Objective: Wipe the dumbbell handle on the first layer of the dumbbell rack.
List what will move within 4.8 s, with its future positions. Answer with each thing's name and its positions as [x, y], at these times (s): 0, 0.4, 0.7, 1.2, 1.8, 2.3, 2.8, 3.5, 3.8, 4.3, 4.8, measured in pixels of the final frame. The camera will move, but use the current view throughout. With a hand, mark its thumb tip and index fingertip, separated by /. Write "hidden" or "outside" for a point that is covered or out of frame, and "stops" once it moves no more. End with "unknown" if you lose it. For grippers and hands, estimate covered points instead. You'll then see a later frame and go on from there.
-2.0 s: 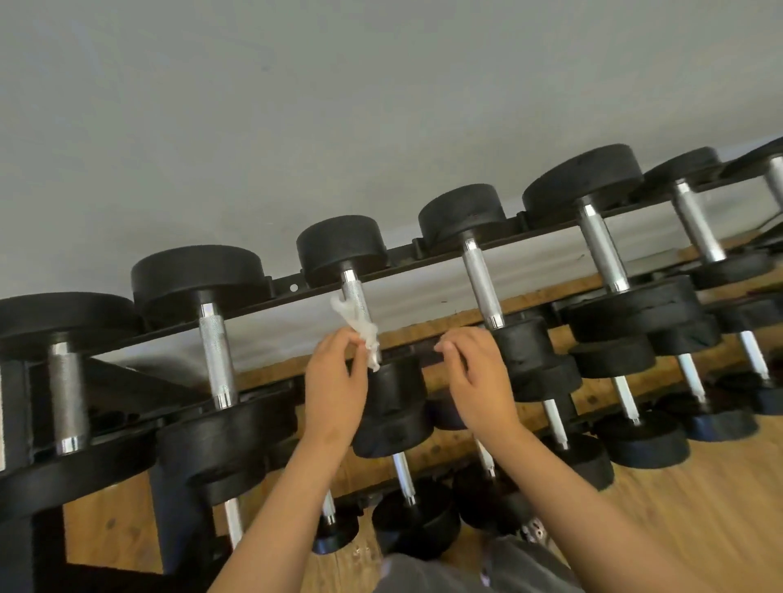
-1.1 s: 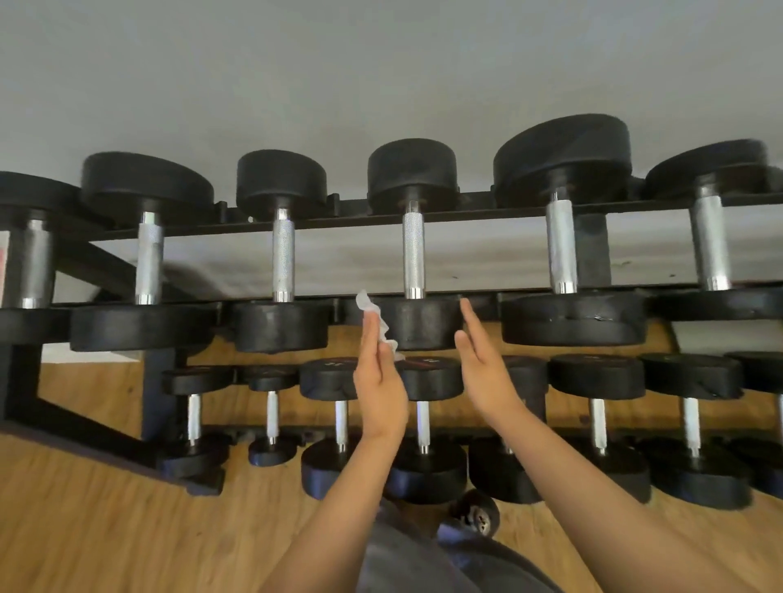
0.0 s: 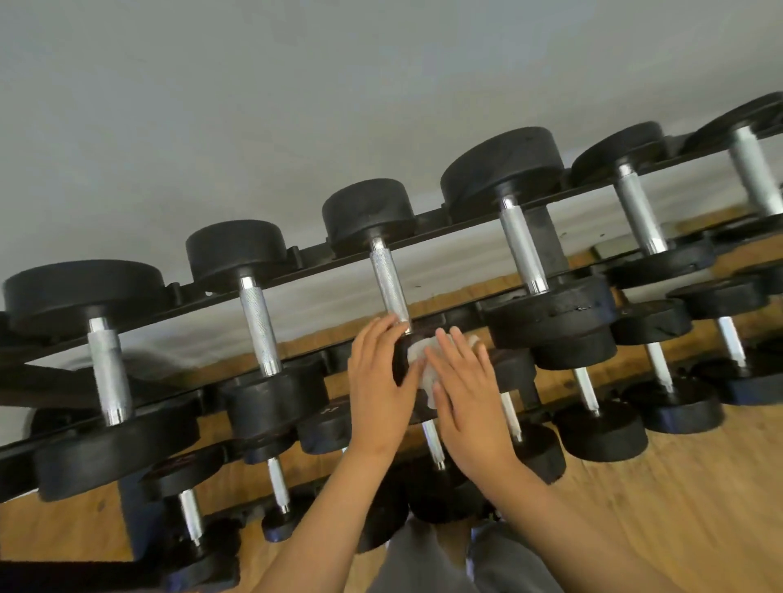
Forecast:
white wet wipe: [429, 358] [462, 337] [457, 340] [447, 345] [391, 168] [385, 194] [394, 200] [321, 209] [317, 217] [410, 217] [381, 269]
left hand: [417, 355]/[405, 320] [387, 335]/[390, 314] [392, 337]/[399, 319] [385, 327]/[389, 316] [383, 304]/[386, 305] [378, 306]/[386, 306] [377, 307]/[388, 311] stops
right hand: [437, 375]/[429, 340] [422, 348]/[434, 314] [450, 324]/[449, 322] [426, 347]/[438, 315] [399, 178]/[388, 149] [375, 211]/[378, 176] [381, 211]/[399, 179] [364, 257]/[337, 244] [335, 257]/[327, 254] [404, 232]/[395, 212] [381, 252]/[386, 240]

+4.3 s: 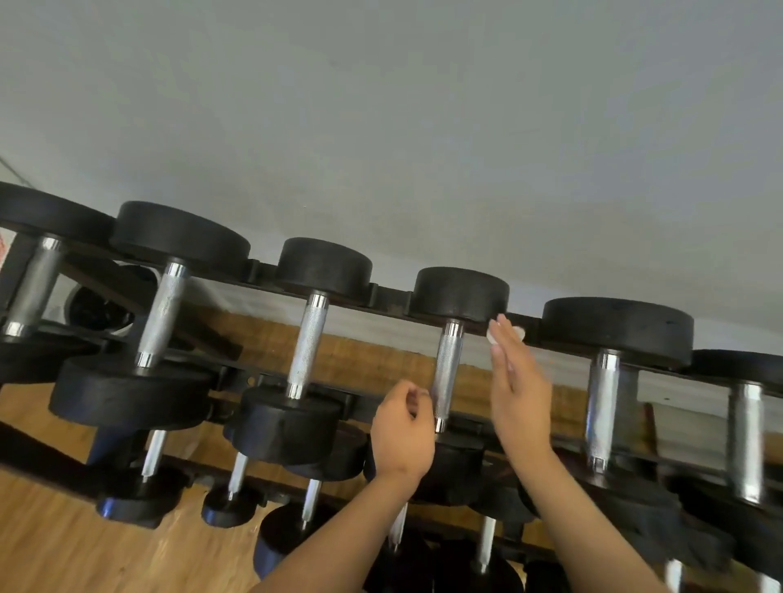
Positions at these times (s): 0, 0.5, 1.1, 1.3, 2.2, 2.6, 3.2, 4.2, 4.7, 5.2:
white wet wipe: [505, 334] [447, 359] [458, 357] [453, 364] [453, 366] [455, 370] [453, 367] [455, 366] [444, 375] [455, 355]
left hand: [422, 389]/[431, 404] [421, 393]/[430, 409] [418, 395]/[428, 407] [419, 395]/[429, 407] [428, 393]/[430, 410] [438, 392]/[433, 412] [437, 393]/[432, 412] [436, 393]/[431, 412] stops
right hand: [492, 346]/[492, 319] [456, 343]/[465, 333] [470, 334]/[457, 335] [467, 344]/[454, 350] [465, 352]/[453, 363] [464, 353]/[453, 361] [465, 351]/[451, 358] [469, 346]/[458, 350] [458, 366]/[446, 372] [468, 343]/[458, 341]

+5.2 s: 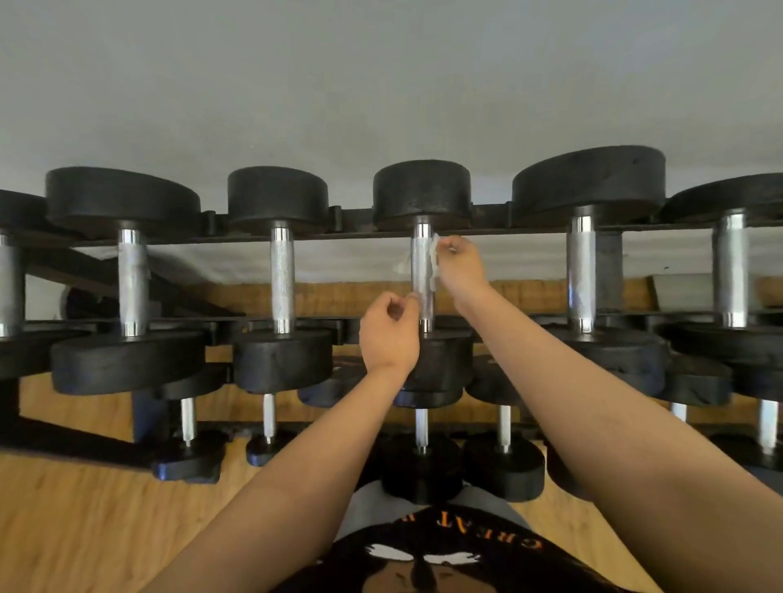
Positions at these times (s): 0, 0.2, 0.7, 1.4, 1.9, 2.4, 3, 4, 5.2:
white wet wipe: [431, 258] [427, 279] [434, 269] [435, 276] [430, 292] [438, 299] [438, 317] [427, 325] [428, 326]
left hand: [412, 293]/[411, 316] [411, 296]/[411, 318] [411, 295]/[412, 317] [412, 295]/[413, 315] [412, 295]/[414, 316] [408, 295]/[412, 316] [399, 318]/[410, 329] stops
right hand: [441, 243]/[431, 244] [441, 266]/[429, 272] [441, 250]/[431, 260] [440, 257]/[432, 271] [440, 278]/[430, 286] [439, 280]/[437, 288] [442, 306]/[439, 314] [423, 316]/[429, 314] [426, 323]/[435, 321]

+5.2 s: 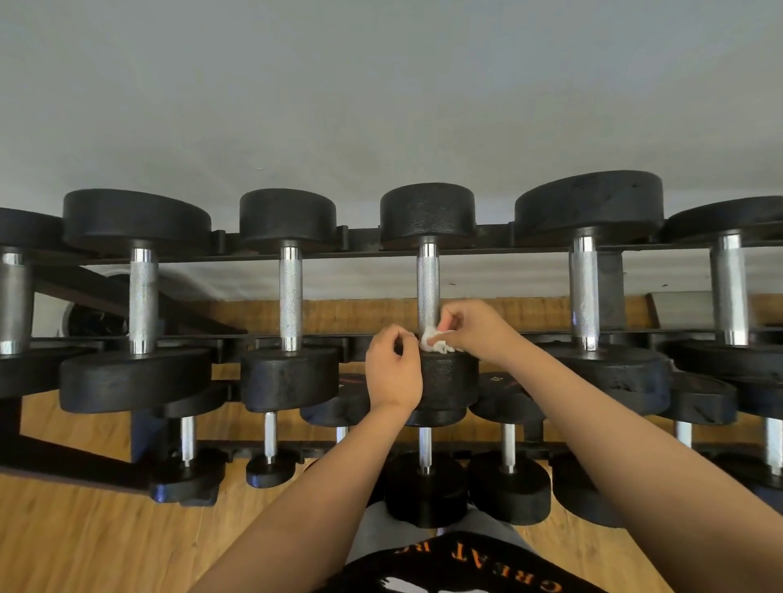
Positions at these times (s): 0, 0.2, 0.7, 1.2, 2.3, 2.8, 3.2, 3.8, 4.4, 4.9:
white wet wipe: [434, 341] [432, 330] [436, 336] [430, 315] [427, 260] [426, 273] [425, 283] [426, 329] stops
left hand: [408, 336]/[416, 350] [407, 336]/[415, 349] [406, 335]/[414, 349] [408, 335]/[416, 347] [408, 336]/[419, 346] [408, 335]/[418, 346] [409, 335]/[419, 344] [416, 337]/[418, 343] [425, 330]/[418, 332] [414, 335]/[421, 321]
right hand: [432, 338]/[441, 337] [427, 324]/[442, 324] [431, 330]/[445, 328] [427, 304]/[443, 306] [430, 249]/[443, 259] [435, 261]/[442, 274] [430, 274]/[443, 287] [425, 324]/[440, 328] [435, 336]/[428, 340] [448, 324]/[440, 338]

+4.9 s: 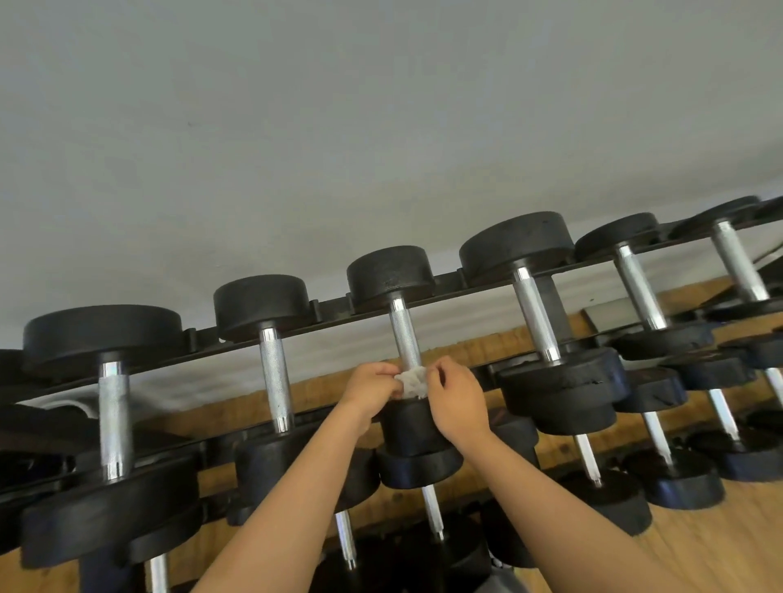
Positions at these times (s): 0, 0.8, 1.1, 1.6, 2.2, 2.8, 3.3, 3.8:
left hand: [402, 386]/[404, 372] [409, 398]/[414, 381] [426, 393]/[421, 380] [407, 380]/[404, 373] [412, 376]/[415, 379] [405, 380]/[400, 371] [418, 389]/[404, 370] [414, 389]/[409, 384]

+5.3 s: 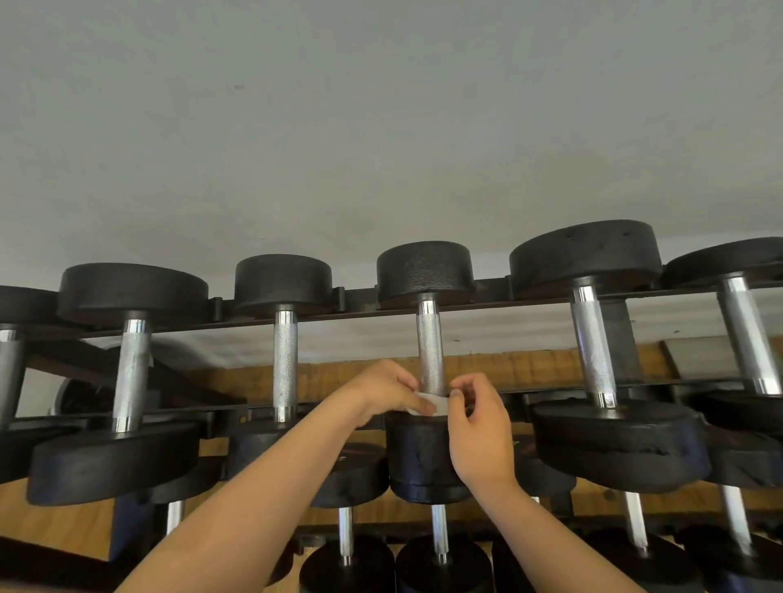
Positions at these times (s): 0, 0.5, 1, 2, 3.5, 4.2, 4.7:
white wet wipe: [432, 403] [432, 402] [433, 364] [436, 345] [428, 310] [428, 399] [436, 407]
left hand: [437, 408]/[431, 396] [434, 406]/[429, 395] [426, 374]/[419, 360] [432, 353]/[420, 344] [425, 315]/[422, 315] [433, 401]/[422, 404] [425, 411]/[427, 409]
right hand: [453, 391]/[449, 390] [453, 391]/[449, 390] [452, 390]/[447, 391] [455, 391]/[451, 389] [453, 390]/[448, 393] [452, 388]/[449, 391] [517, 431]/[508, 417]

